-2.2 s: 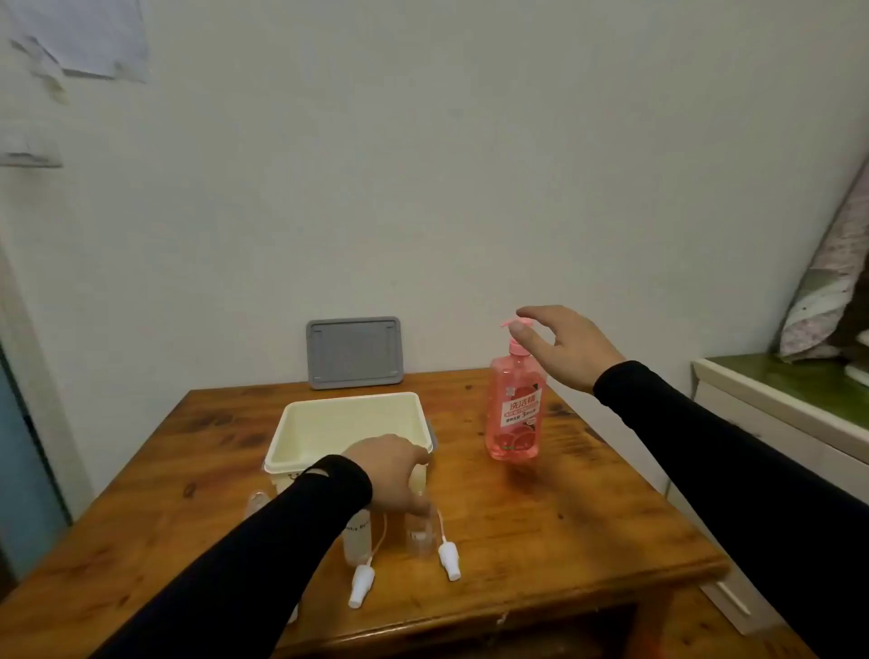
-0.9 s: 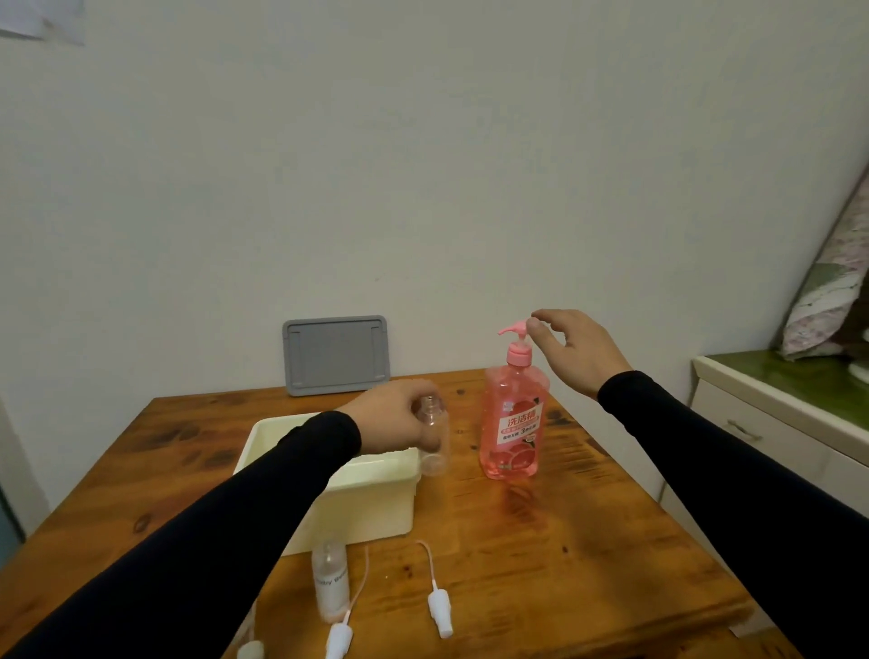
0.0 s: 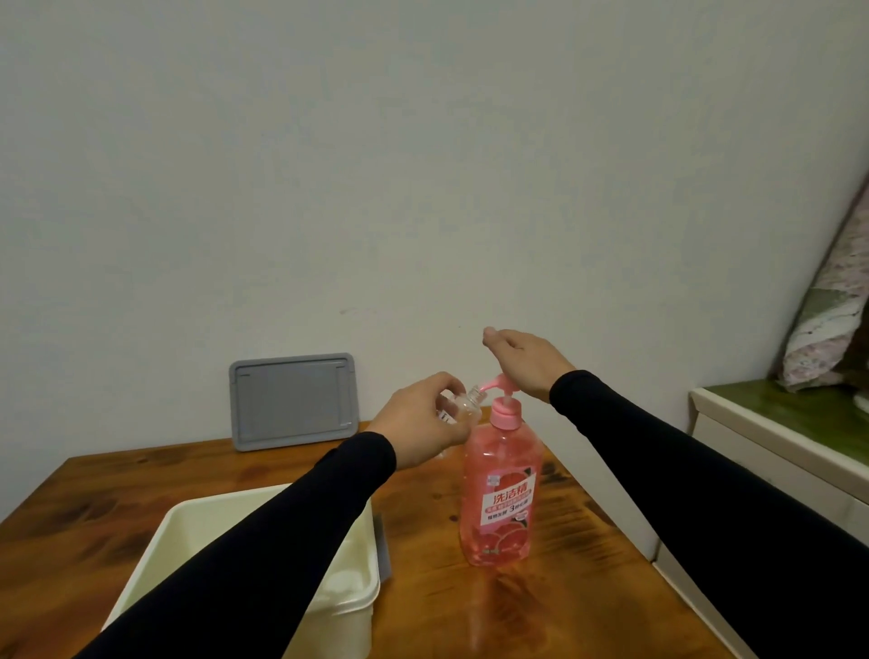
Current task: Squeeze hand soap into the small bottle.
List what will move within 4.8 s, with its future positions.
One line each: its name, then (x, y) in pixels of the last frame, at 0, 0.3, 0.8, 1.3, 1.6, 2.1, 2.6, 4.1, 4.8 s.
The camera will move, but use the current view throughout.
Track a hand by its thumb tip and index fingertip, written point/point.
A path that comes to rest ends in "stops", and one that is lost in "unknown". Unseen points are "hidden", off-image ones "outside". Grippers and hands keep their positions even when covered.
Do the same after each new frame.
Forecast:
small clear plastic bottle: (455, 414) (461, 398) (463, 396) (469, 403) (471, 397) (469, 393) (470, 393) (469, 406) (468, 397)
left hand: (478, 421)/(467, 389) (484, 399)/(477, 365) (487, 394)/(479, 361) (488, 402)/(480, 368) (487, 398)/(478, 365) (484, 393)/(478, 360) (485, 395)/(479, 361) (485, 407)/(478, 373) (486, 399)/(479, 367)
right hand: (489, 326)/(489, 351) (482, 340)/(474, 366) (484, 345)/(476, 374) (485, 359)/(479, 381) (487, 355)/(480, 384) (487, 344)/(476, 374) (488, 345)/(477, 373) (491, 356)/(478, 388) (491, 345)/(479, 375)

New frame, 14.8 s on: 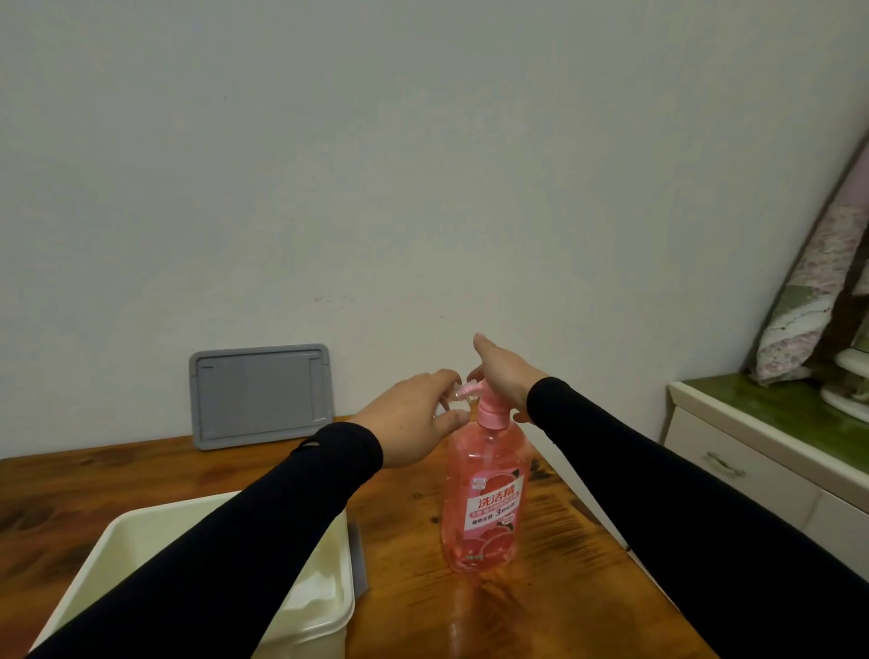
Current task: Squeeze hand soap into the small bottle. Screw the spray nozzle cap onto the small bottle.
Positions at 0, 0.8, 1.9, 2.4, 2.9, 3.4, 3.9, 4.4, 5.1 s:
small clear plastic bottle: (451, 398) (437, 409) (372, 503) (336, 590) (327, 635) (334, 625) (347, 605) (351, 604) (368, 626)
white spray nozzle cap with tube: hidden hidden outside outside outside outside (542, 503) (502, 526) (427, 581)
left hand: (472, 405)/(464, 379) (462, 408)/(450, 383) (409, 491)/(384, 445) (381, 592)/(357, 527) (371, 628)/(346, 549) (375, 621)/(353, 548) (385, 600)/(365, 535) (390, 603)/(369, 536) (415, 640)/(405, 557)
right hand: (479, 335)/(471, 372) (504, 302)/(479, 348) (550, 368)/(525, 393) outside outside outside (509, 500)/(512, 467) (465, 529)/(469, 488) (412, 591)/(386, 543)

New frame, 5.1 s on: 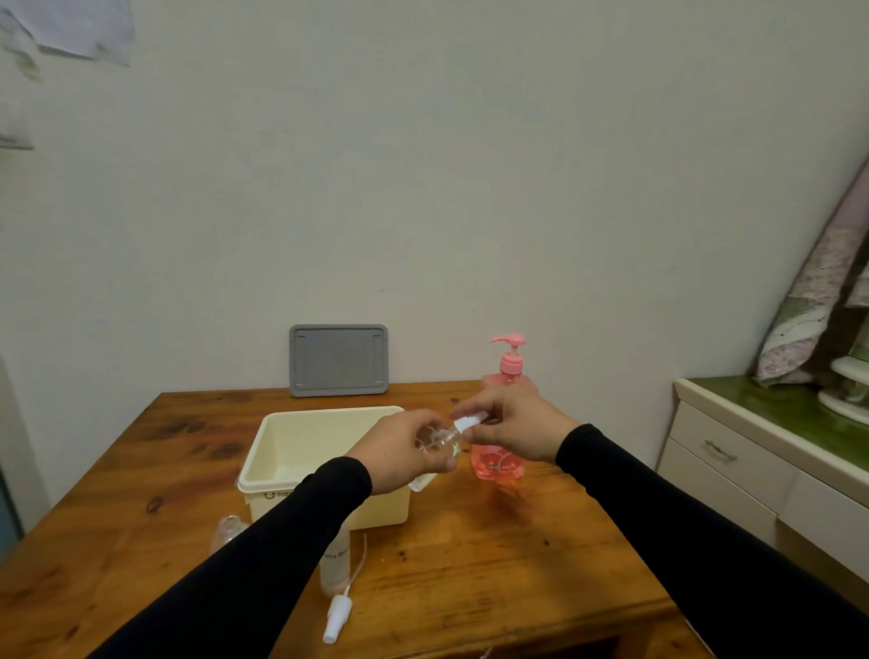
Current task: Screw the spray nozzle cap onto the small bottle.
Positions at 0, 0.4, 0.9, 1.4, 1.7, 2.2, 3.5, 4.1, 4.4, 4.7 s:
small clear plastic bottle: (433, 455) (432, 454) (441, 454) (448, 443) (443, 446) (444, 445) (433, 437) (443, 444) (445, 447) (450, 451)
white spray nozzle cap with tube: (468, 423) (468, 423) (471, 418) (473, 395) (465, 403) (467, 394) (452, 390) (464, 392) stops
left hand: (460, 460)/(454, 426) (461, 456)/(456, 425) (469, 449)/(465, 427) (474, 433)/(471, 419) (467, 432)/(462, 419) (467, 428)/(462, 417) (459, 418)/(449, 406) (469, 425)/(463, 418) (468, 425)/(461, 423) (458, 423)/(476, 433)
right hand: (460, 430)/(445, 411) (456, 432)/(443, 417) (455, 395)/(463, 423) (458, 393)/(453, 384) (462, 388)/(447, 399) (449, 393)/(446, 392) (452, 398)/(440, 397) (457, 393)/(444, 387) (454, 396)/(442, 396) (464, 393)/(442, 391)

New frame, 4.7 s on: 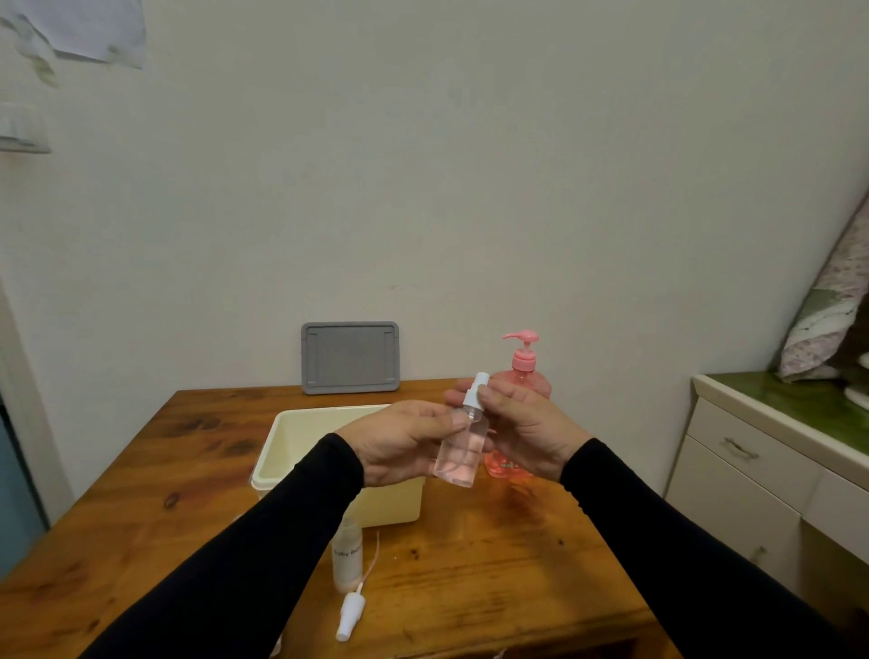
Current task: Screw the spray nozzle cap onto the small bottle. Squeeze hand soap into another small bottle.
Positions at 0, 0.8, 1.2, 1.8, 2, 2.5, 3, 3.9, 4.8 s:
small clear plastic bottle: (462, 450) (464, 447) (464, 454) (448, 514) (443, 533) (445, 544) stops
white spray nozzle cap with tube: (477, 391) (477, 393) (474, 400) (449, 469) (445, 491) (446, 505) stops
small frosted bottle with white label: (346, 554) (346, 554) (346, 554) (346, 554) (346, 554) (346, 554) (346, 554) (407, 428) (490, 342)
left hand: (470, 421)/(488, 432) (483, 424)/(483, 435) (485, 433)/(480, 438) (471, 501)/(449, 483) (463, 520)/(442, 503) (472, 535)/(444, 506) (380, 495)/(352, 455) (419, 436)/(408, 410) (494, 366)/(489, 341)
right hand: (475, 391)/(453, 389) (469, 389)/(454, 408) (463, 396)/(451, 414) (470, 452)/(470, 428) (471, 491)/(477, 449) (470, 528)/(477, 472) (479, 515)/(486, 472) (506, 446)/(514, 419) (528, 293)/(527, 322)

